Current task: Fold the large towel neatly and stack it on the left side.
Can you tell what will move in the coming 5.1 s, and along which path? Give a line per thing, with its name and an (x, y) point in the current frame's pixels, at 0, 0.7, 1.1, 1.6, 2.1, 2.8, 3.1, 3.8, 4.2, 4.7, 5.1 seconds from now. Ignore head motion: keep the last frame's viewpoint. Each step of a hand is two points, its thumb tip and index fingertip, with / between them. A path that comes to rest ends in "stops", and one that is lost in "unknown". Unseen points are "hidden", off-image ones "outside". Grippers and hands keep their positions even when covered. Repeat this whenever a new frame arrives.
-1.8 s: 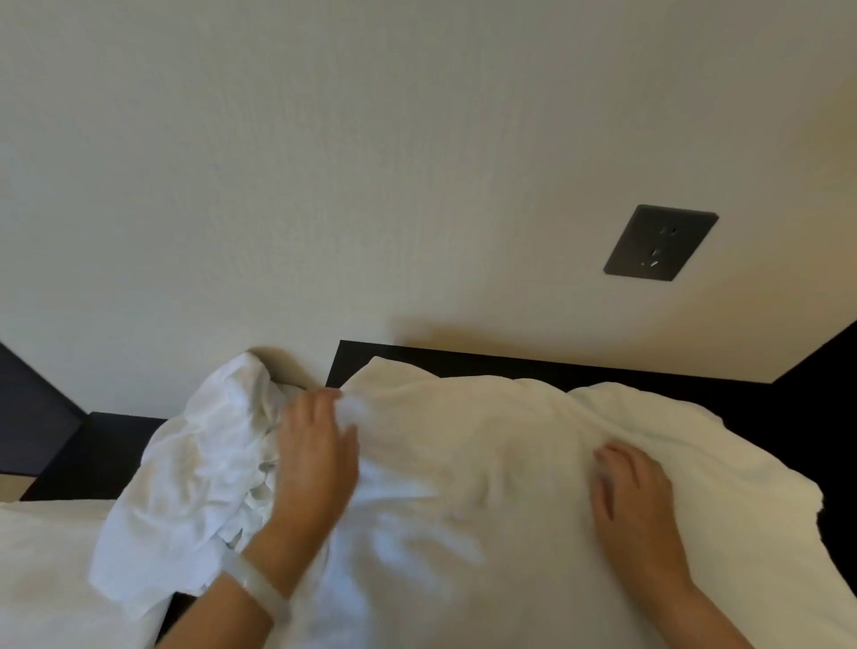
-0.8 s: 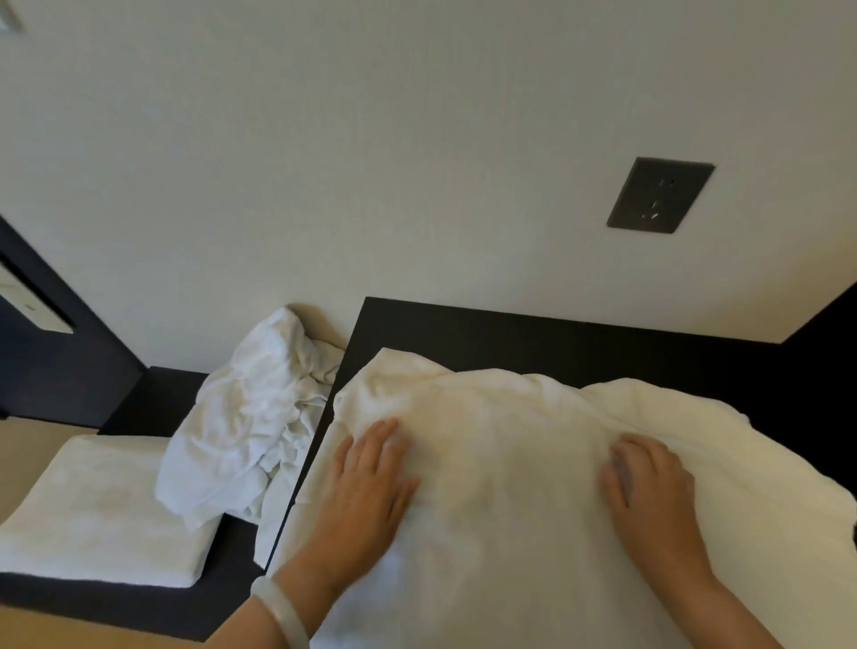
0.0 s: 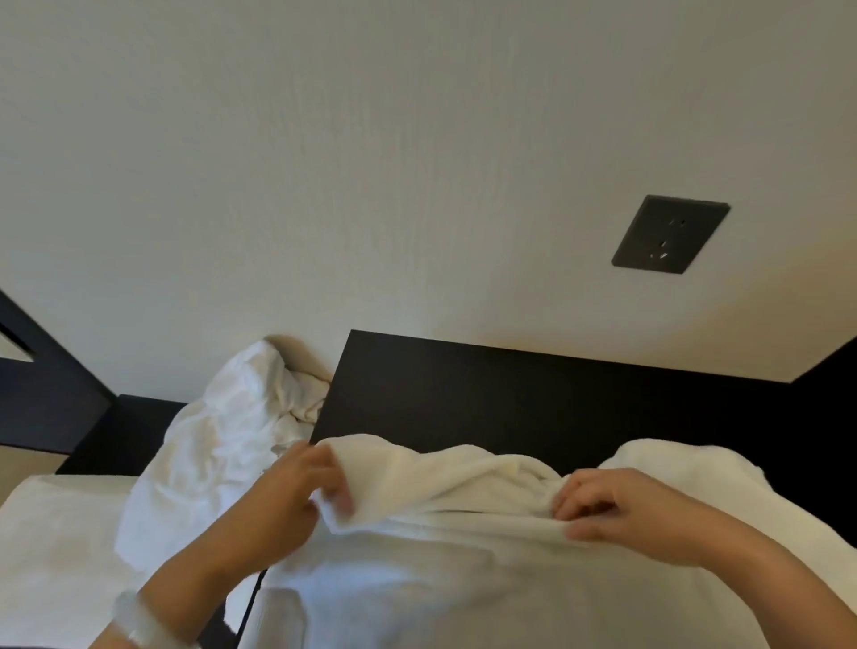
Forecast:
large white towel: (516, 575) (505, 559) (504, 493) (490, 512) (488, 468) (468, 468) (479, 450) (479, 469) (499, 480) (505, 507) (533, 559)
left hand: (297, 502)/(342, 522) (381, 419)/(374, 414) (348, 316)/(351, 279) (347, 393)/(390, 382) (346, 277)/(330, 287) (336, 265)/(330, 278) (324, 270)/(320, 271) (330, 310)/(327, 302) (405, 412)/(398, 377) (403, 427)/(383, 385) (446, 496)/(435, 454)
right hand: (561, 537)/(557, 543) (530, 523)/(524, 487) (569, 356)/(586, 333) (524, 397)/(508, 390) (546, 329)/(562, 323) (536, 364)/(545, 371) (566, 298)/(570, 309) (560, 332)/(566, 327) (478, 399)/(488, 369) (545, 422)/(563, 392) (578, 481)/(580, 438)

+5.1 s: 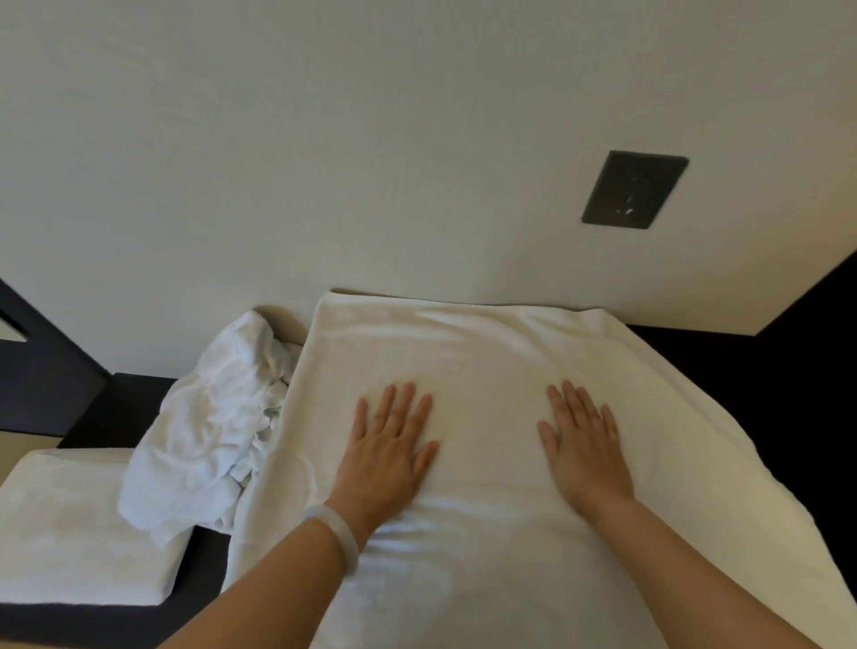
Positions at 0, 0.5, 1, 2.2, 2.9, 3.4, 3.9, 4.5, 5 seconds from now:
large white towel: (509, 495) (516, 517) (503, 466) (520, 480) (520, 473) (582, 439) (616, 424) (631, 457) (639, 478)
left hand: (428, 442)/(418, 407) (477, 472)/(459, 438) (683, 416)/(701, 381) (581, 470)/(604, 454) (603, 427)/(615, 421) (709, 361)/(704, 359) (714, 350)/(708, 354) (720, 352)/(712, 354) (726, 352)/(714, 355)
right hand: (549, 424)/(554, 388) (678, 456)/(693, 427) (641, 482)/(614, 454) (733, 413)/(753, 441) (710, 390)/(713, 374) (728, 368)/(733, 375) (741, 365)/(733, 371) (796, 489)/(820, 493) (842, 531)/outside

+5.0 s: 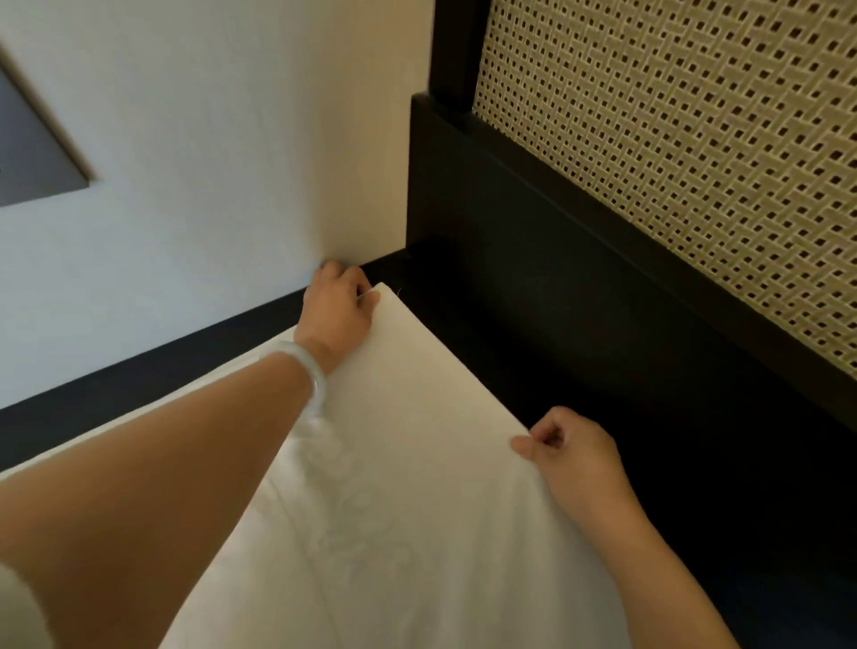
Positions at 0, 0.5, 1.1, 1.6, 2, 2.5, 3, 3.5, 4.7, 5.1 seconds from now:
large white towel: (321, 515) (314, 500) (235, 494) (169, 533) (176, 533) (176, 567) (180, 606) (170, 597) (133, 638) outside
left hand: (371, 287)/(365, 295) (370, 286)/(368, 294) (296, 346)/(274, 345) (226, 346)/(208, 348) (207, 356)/(199, 363) (204, 359)/(197, 360) (59, 454)/outside outside outside outside
right hand: (513, 438)/(529, 446) (499, 427)/(500, 381) (341, 322)/(364, 299) (343, 312)/(362, 270) (341, 324)/(324, 322) (299, 329)/(291, 336) (286, 329)/(297, 315) (212, 404)/(218, 348) (81, 498)/(79, 445) (85, 500)/(76, 440)

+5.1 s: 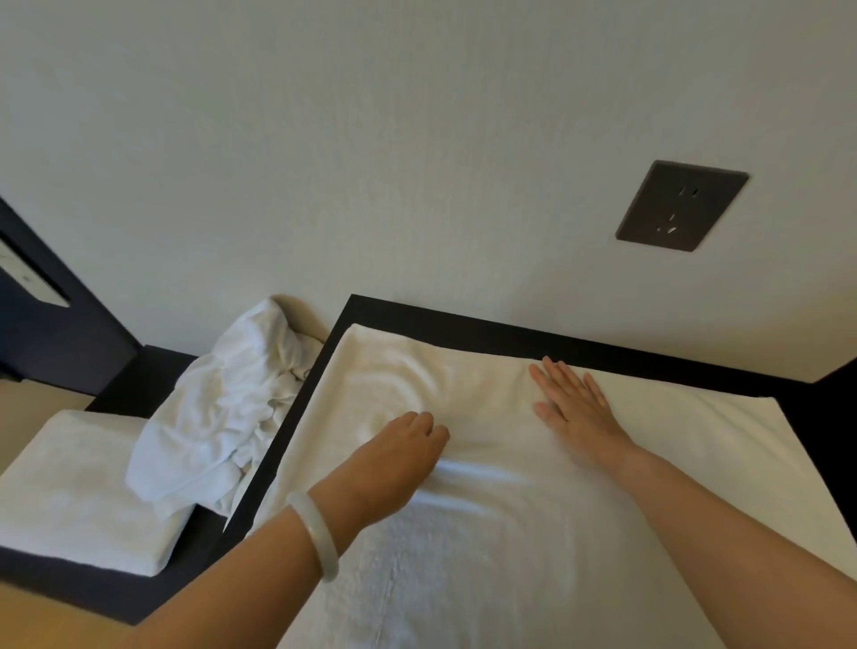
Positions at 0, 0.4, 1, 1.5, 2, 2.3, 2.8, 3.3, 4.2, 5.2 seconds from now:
large white towel: (536, 515) (526, 511) (525, 491) (525, 499) (521, 509) (531, 518) (532, 510) (539, 490) (524, 482) (534, 486)
left hand: (399, 454)/(435, 448) (448, 482)/(441, 436) (368, 381)/(354, 352) (430, 383)/(421, 344) (530, 436)/(525, 398) (533, 437)/(530, 393) (429, 442)/(415, 394) (446, 380)/(432, 340) (535, 415)/(523, 365) (562, 432)/(546, 386)
right hand: (537, 402)/(532, 365) (542, 402)/(535, 365) (540, 401)/(534, 363) (656, 414)/(664, 382) (736, 428)/(756, 401) (611, 462)/(615, 415) (668, 478)/(693, 437) (656, 398)/(688, 369) (718, 417)/(737, 387) (668, 407)/(696, 380)

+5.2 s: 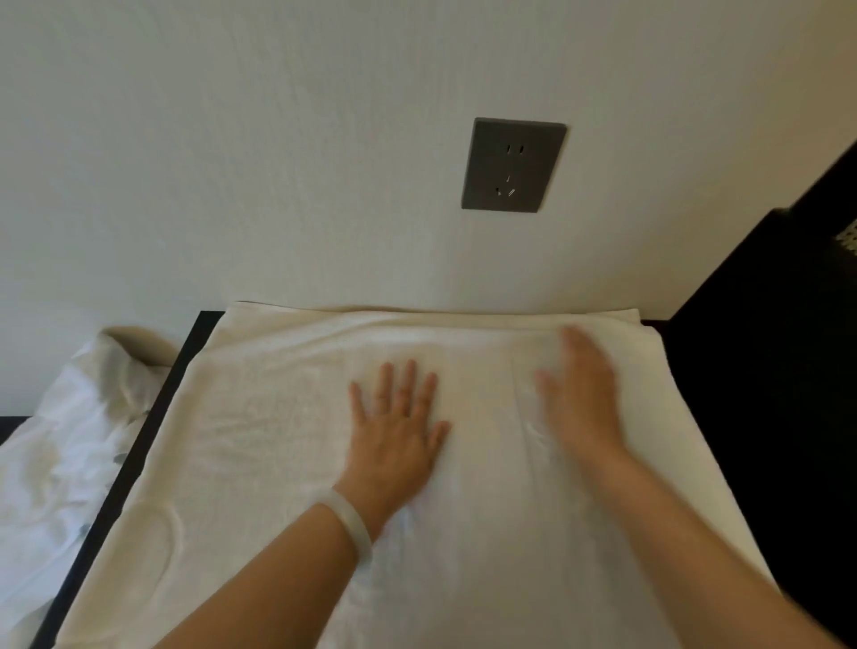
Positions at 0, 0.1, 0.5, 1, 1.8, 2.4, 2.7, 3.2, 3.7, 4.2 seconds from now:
large white towel: (428, 482) (427, 486) (432, 515) (417, 552) (430, 544) (403, 538) (426, 553) (430, 547) (435, 519) (431, 525)
left hand: (444, 420)/(429, 373) (458, 475)/(453, 428) (390, 511)/(376, 471) (366, 579)/(361, 518) (316, 517)/(293, 471) (403, 538)/(384, 496) (383, 553)/(368, 504) (299, 585)/(279, 515) (378, 450)/(367, 411) (405, 510)/(396, 457)
right hand: (545, 370)/(568, 338) (466, 458)/(471, 416) (505, 481)/(517, 441) (400, 530)/(419, 478) (367, 562)/(379, 500) (602, 529)/(626, 479) (605, 533)/(643, 489) (557, 615)/(572, 513) (467, 433)/(485, 389) (531, 487)/(549, 443)

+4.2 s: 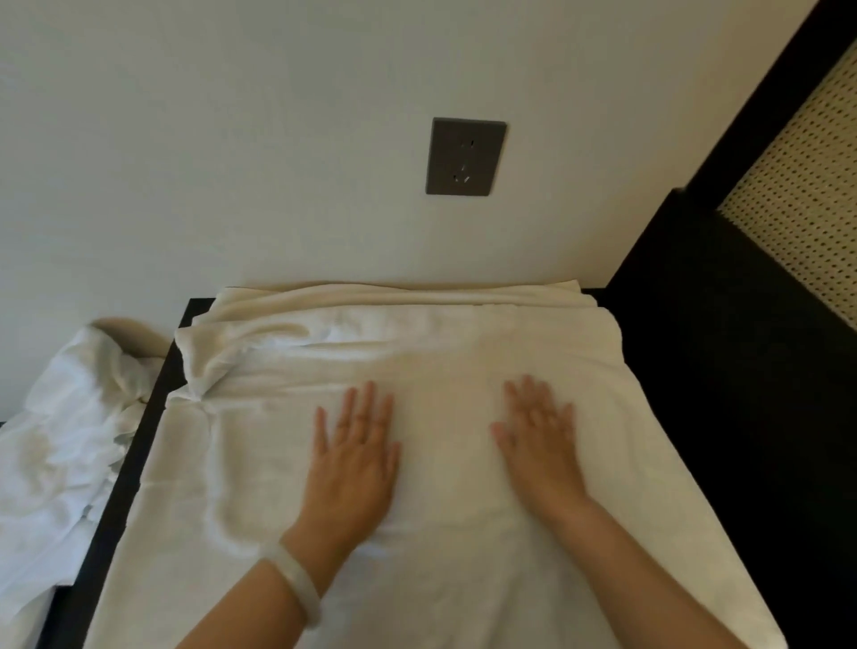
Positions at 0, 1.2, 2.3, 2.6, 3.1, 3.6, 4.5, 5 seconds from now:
large white towel: (415, 462) (432, 470) (416, 440) (402, 440) (390, 433) (420, 434) (406, 447) (425, 454)
left hand: (393, 447)/(382, 409) (234, 461)/(204, 432) (311, 388)/(285, 354) (396, 470)/(390, 426) (386, 454)/(378, 413) (391, 470)/(379, 427) (213, 555)/(199, 491) (200, 639)/(228, 571)
right hand: (496, 423)/(509, 390) (467, 454)/(475, 418) (493, 373)/(520, 346) (466, 461)/(478, 417) (622, 467)/(644, 428) (398, 465)/(407, 431) (399, 457)/(411, 409) (417, 537)/(398, 490)

